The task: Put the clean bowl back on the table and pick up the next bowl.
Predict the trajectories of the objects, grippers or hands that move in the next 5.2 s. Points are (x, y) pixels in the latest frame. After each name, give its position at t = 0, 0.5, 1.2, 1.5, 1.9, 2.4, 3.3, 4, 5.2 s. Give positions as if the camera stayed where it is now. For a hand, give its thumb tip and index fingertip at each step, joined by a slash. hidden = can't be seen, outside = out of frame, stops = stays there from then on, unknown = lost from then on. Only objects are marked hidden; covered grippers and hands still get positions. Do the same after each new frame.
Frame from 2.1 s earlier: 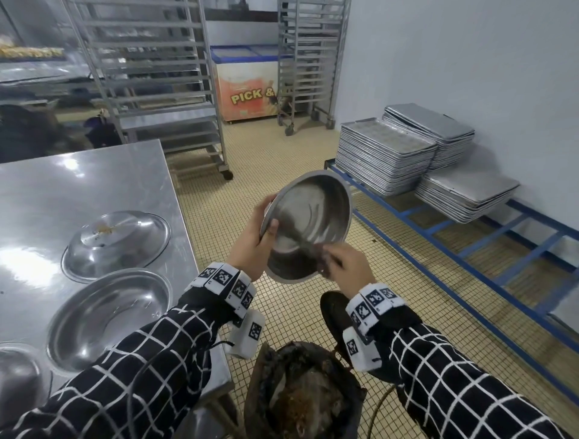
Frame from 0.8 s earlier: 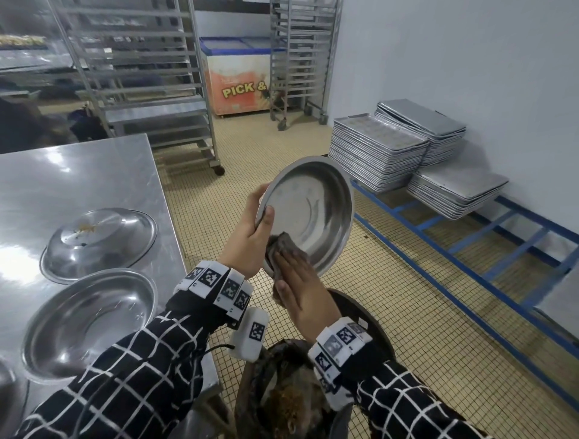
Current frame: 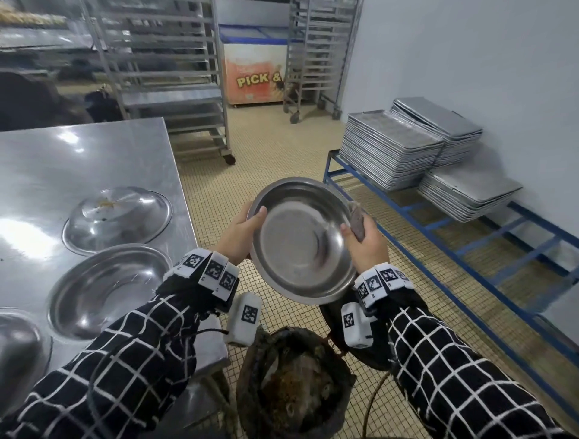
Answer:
clean stainless steel bowl: (303, 240) (295, 211) (293, 227) (288, 225) (294, 221) (295, 247) (292, 219) (275, 232) (291, 269)
grey wiping cloth: (356, 222) (351, 234) (264, 240) (278, 262) (274, 257) (331, 238) (348, 250) (269, 268) (346, 247)
left hand: (271, 207)/(269, 203) (275, 234)/(256, 206) (257, 209)/(250, 202) (255, 199)/(252, 190) (261, 198)/(264, 186) (265, 215)/(267, 212) (268, 241)/(267, 226) (239, 214)/(233, 207) (255, 242)/(263, 239)
right hand: (343, 227)/(349, 222) (339, 234)/(340, 233) (264, 261)/(260, 234) (284, 279)/(279, 259) (278, 275)/(268, 256) (324, 254)/(333, 225) (341, 245)/(338, 240) (273, 288)/(269, 269) (333, 248)/(333, 251)

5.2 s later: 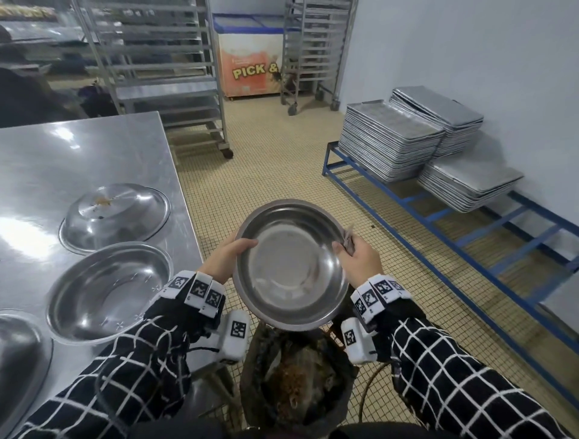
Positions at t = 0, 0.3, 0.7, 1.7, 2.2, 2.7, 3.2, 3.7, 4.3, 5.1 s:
clean stainless steel bowl: (292, 264) (294, 223) (269, 214) (271, 230) (276, 250) (281, 273) (286, 238) (290, 259) (291, 237) (290, 208)
grey wiping cloth: (348, 242) (352, 242) (325, 258) (251, 267) (310, 226) (319, 231) (346, 237) (352, 241) (353, 230) (341, 232)
left hand: (255, 238)/(263, 235) (263, 235)/(253, 209) (237, 225)/(236, 212) (235, 211)/(230, 197) (241, 228)/(253, 231) (236, 235)/(255, 242) (244, 225)/(250, 215) (241, 231)/(261, 238) (254, 231)/(260, 226) (262, 223)/(276, 230)
right hand: (334, 242)/(335, 245) (338, 239)/(336, 245) (323, 237)/(314, 247) (255, 286)/(246, 272) (306, 246)/(309, 219) (316, 233)/(313, 231) (339, 234)/(338, 240) (346, 237)/(342, 246) (349, 225)/(346, 229) (337, 228)/(339, 228)

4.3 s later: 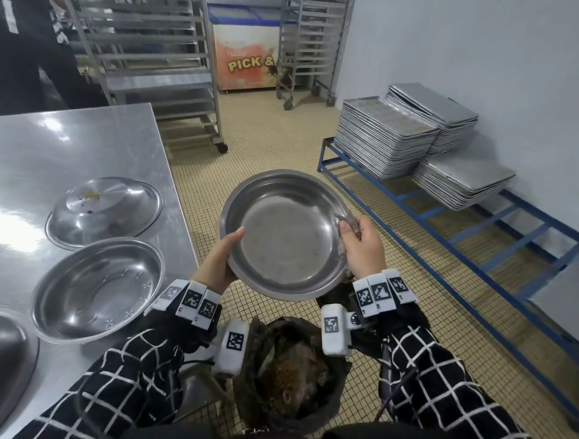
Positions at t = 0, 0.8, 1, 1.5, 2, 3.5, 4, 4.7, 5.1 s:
clean stainless steel bowl: (286, 234) (285, 205) (288, 224) (279, 227) (289, 218) (265, 222) (272, 228) (294, 247) (290, 249)
grey wiping cloth: (348, 227) (337, 229) (348, 228) (340, 229) (349, 227) (333, 242) (290, 258) (333, 217) (340, 224)
left hand: (248, 227)/(254, 223) (256, 220)/(270, 227) (242, 212)/(240, 207) (229, 218)/(245, 222) (250, 219)/(242, 208) (230, 214)/(232, 216) (235, 227)/(231, 224) (257, 219)/(264, 232) (249, 209)/(261, 220)
right hand: (345, 222)/(341, 226) (333, 226)/(335, 226) (341, 226)/(340, 225) (334, 225)/(333, 230) (342, 221)/(343, 222) (331, 237)/(326, 240) (295, 259)/(293, 255) (336, 212)/(329, 214) (346, 226)/(346, 216)

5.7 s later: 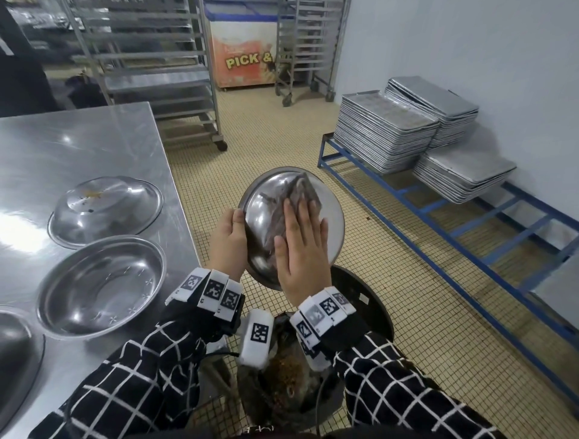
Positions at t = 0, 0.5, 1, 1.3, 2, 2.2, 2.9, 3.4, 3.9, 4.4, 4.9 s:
clean stainless steel bowl: (291, 227) (279, 228) (292, 235) (282, 227) (284, 244) (277, 258) (285, 249) (295, 247) (299, 275) (291, 267) (298, 241)
grey wiping cloth: (297, 201) (312, 227) (321, 199) (308, 229) (335, 223) (301, 217) (315, 205) (350, 263) (330, 235) (305, 219) (339, 228)
left hand: (241, 209)/(252, 220) (231, 207)/(244, 219) (243, 207)/(259, 216) (235, 205)/(250, 214) (250, 213)/(259, 227) (268, 218)/(269, 237) (273, 213)/(281, 228) (246, 213)/(260, 222) (266, 236)/(273, 240) (270, 225)/(279, 238) (258, 212)/(273, 222)
right hand: (283, 232)/(294, 198) (305, 249)/(317, 221) (321, 217)/(336, 190) (299, 252)/(314, 222) (337, 230)/(334, 221) (294, 241)/(293, 223) (301, 234)/(306, 207) (358, 241)/(345, 241) (331, 235)/(326, 236) (294, 242)/(298, 224) (328, 244)/(342, 217)

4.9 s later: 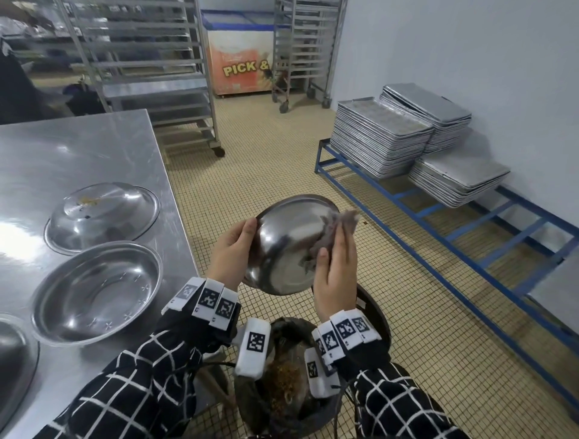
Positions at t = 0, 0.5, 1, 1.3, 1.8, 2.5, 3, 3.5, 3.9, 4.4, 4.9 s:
clean stainless steel bowl: (292, 244) (290, 249) (293, 264) (301, 280) (294, 272) (288, 258) (293, 258) (298, 285) (288, 278) (292, 262) (222, 226)
grey wiping cloth: (333, 232) (334, 217) (353, 244) (324, 230) (304, 218) (310, 215) (346, 279) (322, 247) (320, 234) (331, 289) (277, 270)
left hand: (253, 217)/(268, 226) (247, 219)/(264, 233) (246, 230)/(256, 240) (275, 243)/(280, 244) (265, 232)/(276, 241) (264, 228)/(269, 243) (242, 233)/(253, 245) (277, 256)/(280, 252) (259, 250)/(268, 261) (239, 233)/(250, 259) (167, 238)/(149, 209)
right hand: (322, 247)/(336, 221) (339, 229)/(343, 213) (353, 239)/(343, 239) (322, 232)/(315, 232) (289, 249)/(291, 230) (296, 240)/(298, 217) (352, 250)/(340, 251) (320, 243)/(315, 247) (305, 259)/(309, 238) (348, 241)/(322, 255) (267, 242)/(264, 230)

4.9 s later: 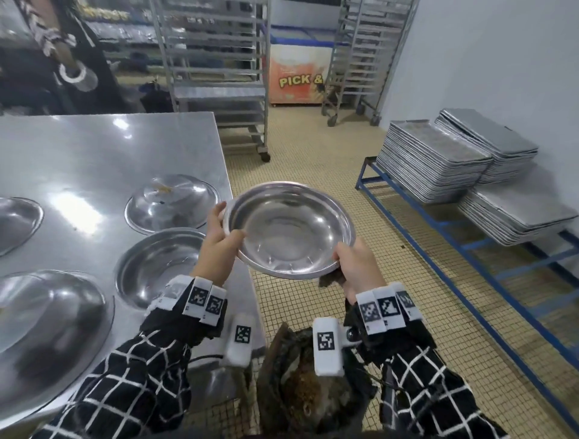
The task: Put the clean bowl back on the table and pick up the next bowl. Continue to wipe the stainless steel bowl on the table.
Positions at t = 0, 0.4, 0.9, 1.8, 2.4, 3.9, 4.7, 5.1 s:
clean stainless steel bowl: (289, 229) (180, 205) (80, 203) (97, 225) (100, 220) (100, 220) (100, 220) hidden
grey wiping cloth: (333, 279) (228, 246) (115, 223) (129, 229) outside (130, 175) (421, 275) (414, 269)
stainless steel bowl with food crumbs inside: hidden outside outside outside outside (97, 155) (358, 221) (350, 248)
left hand: (241, 232)/(229, 204) (95, 214)/(94, 194) outside (19, 238)/(13, 240) outside outside (315, 214)/(315, 191) (329, 216)/(326, 209)
right hand: (327, 251)/(325, 239) (212, 211)/(214, 198) (97, 194)/(113, 175) (111, 200)/(132, 209) outside (110, 141)/(117, 151) (423, 227)/(416, 237) (422, 266)/(420, 256)

